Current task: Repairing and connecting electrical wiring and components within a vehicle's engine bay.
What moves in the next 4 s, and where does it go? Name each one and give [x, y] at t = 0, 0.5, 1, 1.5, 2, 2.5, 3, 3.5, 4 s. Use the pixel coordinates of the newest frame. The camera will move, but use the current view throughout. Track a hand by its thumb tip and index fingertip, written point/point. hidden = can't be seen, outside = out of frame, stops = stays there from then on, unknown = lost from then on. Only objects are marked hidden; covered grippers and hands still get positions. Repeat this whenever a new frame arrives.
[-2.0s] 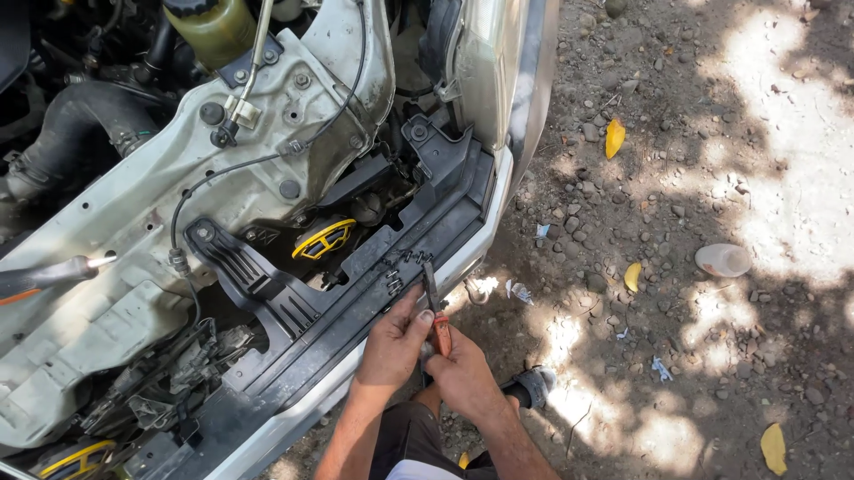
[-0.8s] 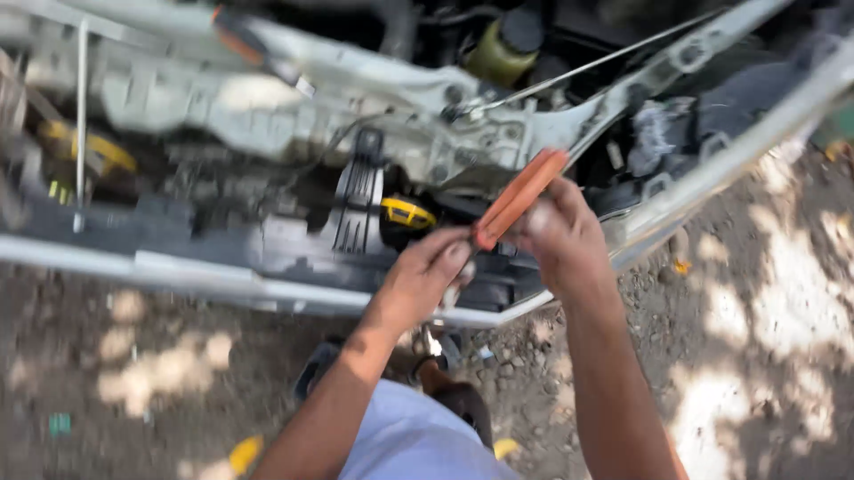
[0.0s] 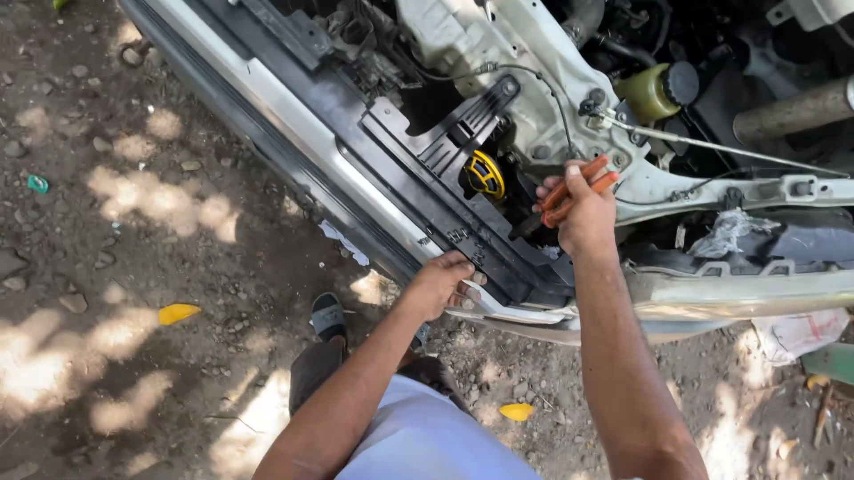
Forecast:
orange-handled pliers: [563, 197] [572, 203] [583, 246] [440, 332] [446, 325] [448, 309] [449, 297] stops
left hand: [470, 266]/[475, 265] [468, 267]/[468, 258] [465, 264]/[469, 268] [449, 278]/[449, 274] [460, 261]/[471, 261] [452, 260]/[459, 259] [454, 267]/[459, 260] stops
right hand: [573, 170]/[570, 166] [578, 171]/[570, 167] [615, 229]/[591, 214] [453, 364]/[452, 342] [425, 336]/[421, 321] [427, 316]/[429, 299] [435, 301]/[434, 287] [429, 298]/[427, 284] [424, 295]/[423, 289]

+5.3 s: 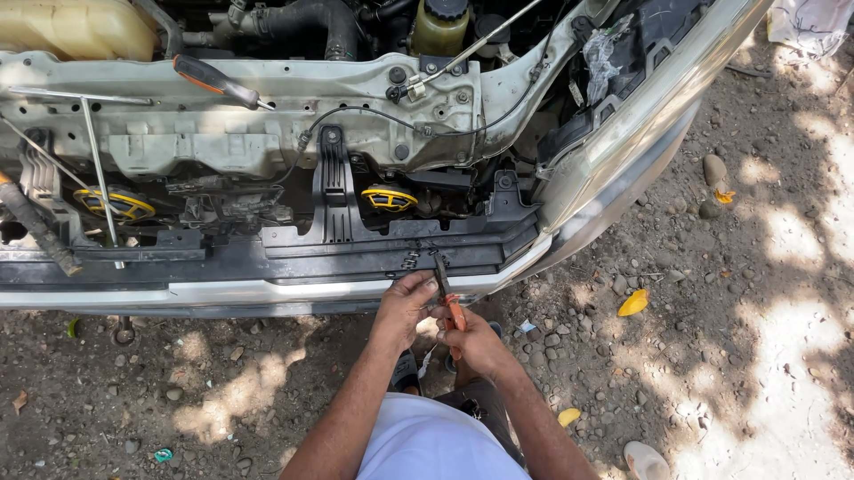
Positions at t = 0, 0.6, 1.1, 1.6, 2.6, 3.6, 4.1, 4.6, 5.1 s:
left hand: [432, 284]/[435, 276] [439, 285]/[439, 275] [438, 286]/[438, 277] [416, 275]/[423, 276] [428, 266]/[426, 281] [416, 274]/[416, 280] [426, 283]/[428, 274] stops
right hand: [443, 335]/[435, 314] [446, 340]/[441, 322] [449, 336]/[446, 330] [466, 353]/[462, 323] [451, 354]/[448, 326] [447, 341]/[443, 324] [436, 330]/[432, 306] stops

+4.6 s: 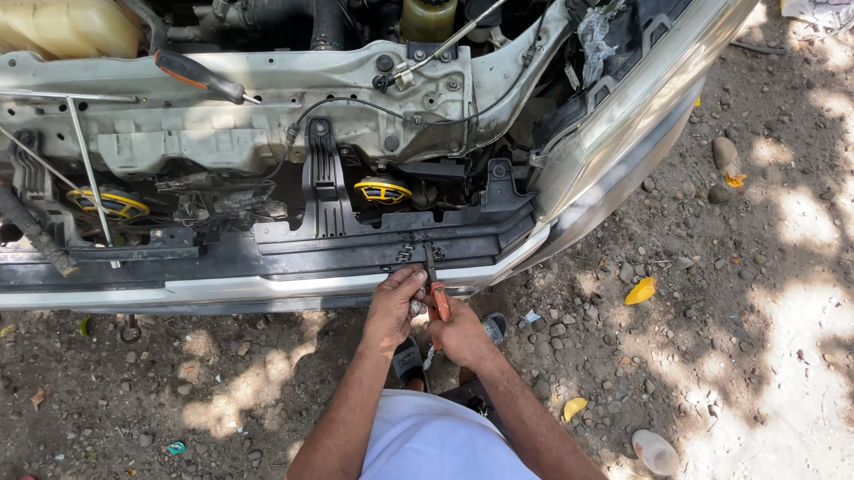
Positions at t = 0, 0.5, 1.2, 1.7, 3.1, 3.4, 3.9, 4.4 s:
left hand: [421, 275]/[423, 269] [422, 275]/[425, 268] [426, 275]/[428, 269] [429, 279]/[427, 280] [450, 306]/[449, 306] [452, 303]/[451, 316] [448, 300]/[447, 324] [456, 308]/[459, 319]
right hand: [432, 326]/[425, 302] [430, 326]/[422, 301] [420, 320]/[421, 307] [426, 313]/[447, 297] [432, 324]/[434, 329] [437, 320]/[445, 314] [430, 334]/[431, 335] [441, 330]/[438, 329]

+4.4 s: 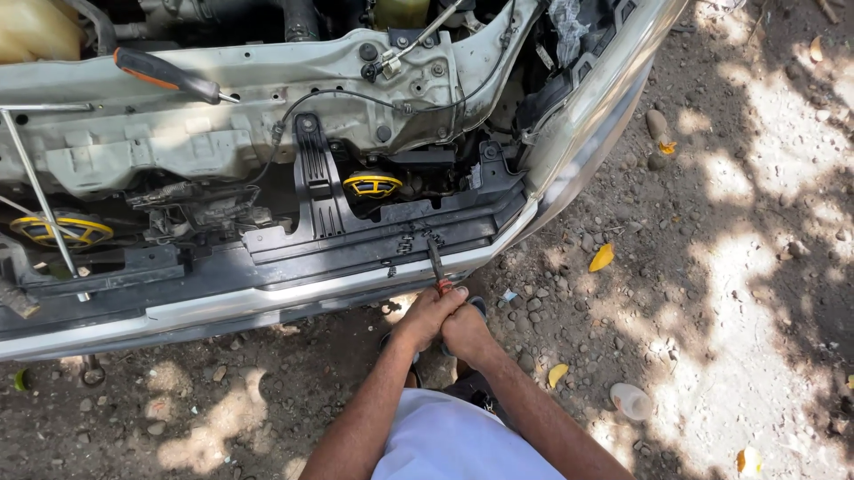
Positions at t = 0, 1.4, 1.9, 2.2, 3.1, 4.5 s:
orange-handled pliers: [442, 280] [469, 323] [451, 185] [456, 198] [386, 345] [397, 362]
left hand: [461, 292]/[463, 302] [447, 294]/[450, 293] [409, 243]/[400, 219] [435, 271]/[431, 260] [404, 343]/[407, 344] [407, 356]/[415, 353]
right hand: [444, 317]/[439, 317] [479, 351]/[477, 325] [464, 129]/[465, 117] [448, 174]/[446, 164] [425, 239]/[442, 213] [408, 228]/[421, 224]

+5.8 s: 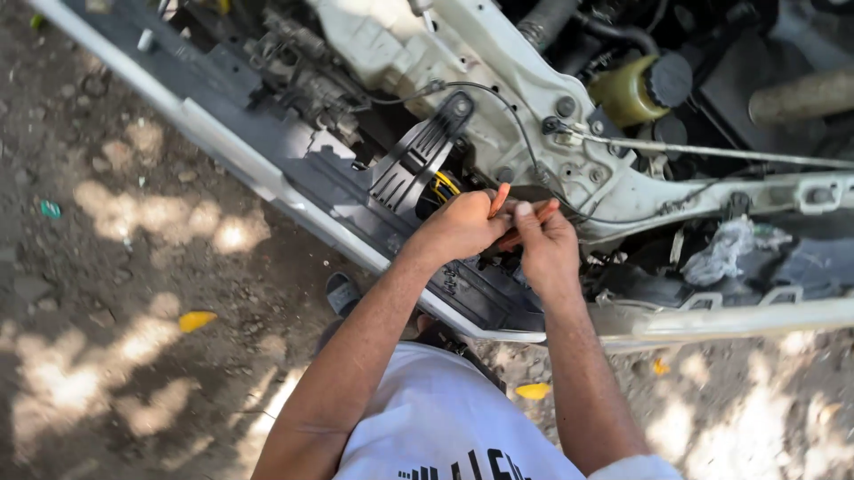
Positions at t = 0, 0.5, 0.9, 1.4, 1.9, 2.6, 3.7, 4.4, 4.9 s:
orange-handled pliers: [514, 217] [512, 216] [510, 222] [498, 202] [472, 213] [501, 217] [292, 226] [349, 207] [360, 203]
left hand: [510, 222]/[500, 220] [507, 211]/[489, 209] [509, 231]/[487, 226] [522, 224]/[514, 221] [438, 210]/[436, 207] [431, 221]/[427, 216] [320, 246]/[288, 196] [381, 225]/[370, 216] [388, 220]/[371, 218]
right hand: [523, 207]/[508, 209] [529, 214]/[515, 216] [524, 212]/[510, 209] [509, 244]/[520, 187] [473, 238]/[478, 226] [491, 213]/[481, 213] outside outside outside

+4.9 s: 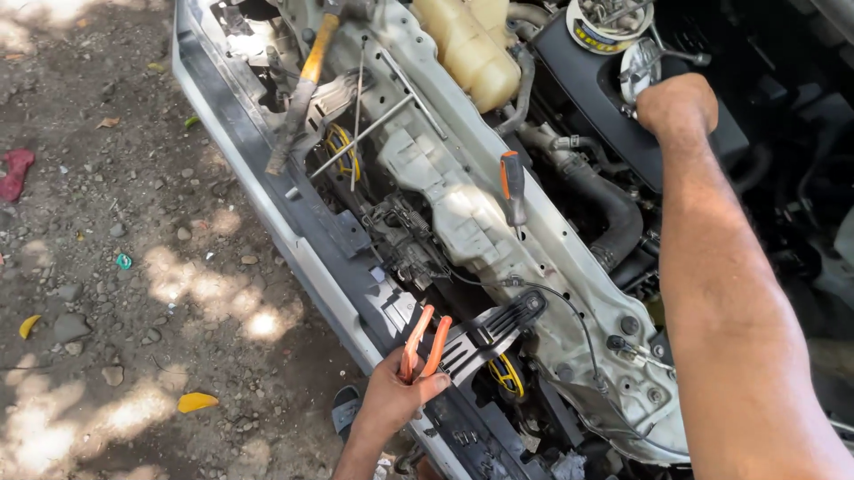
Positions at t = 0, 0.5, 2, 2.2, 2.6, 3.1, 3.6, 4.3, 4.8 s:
orange-handled pliers: [419, 355] [420, 363] [424, 356] [434, 360] stops
small metal socket wrench: [678, 57] [650, 225] [528, 453] [533, 454] [541, 456] [551, 458] [554, 452] [543, 472] [552, 465]
left hand: [441, 380]/[424, 371] [449, 385]/[428, 381] [450, 384]/[426, 375] [460, 385]/[422, 385] [458, 384]/[421, 387] [460, 383]/[427, 386] [458, 383]/[429, 380] stops
right hand: [648, 99]/[667, 104] [674, 187]/[672, 184] [540, 448]/[538, 442] [539, 447]/[532, 442] [537, 440]/[533, 437] [529, 433]/[529, 432] [531, 430]/[543, 435] [519, 433]/[515, 430] [515, 423]/[515, 426]

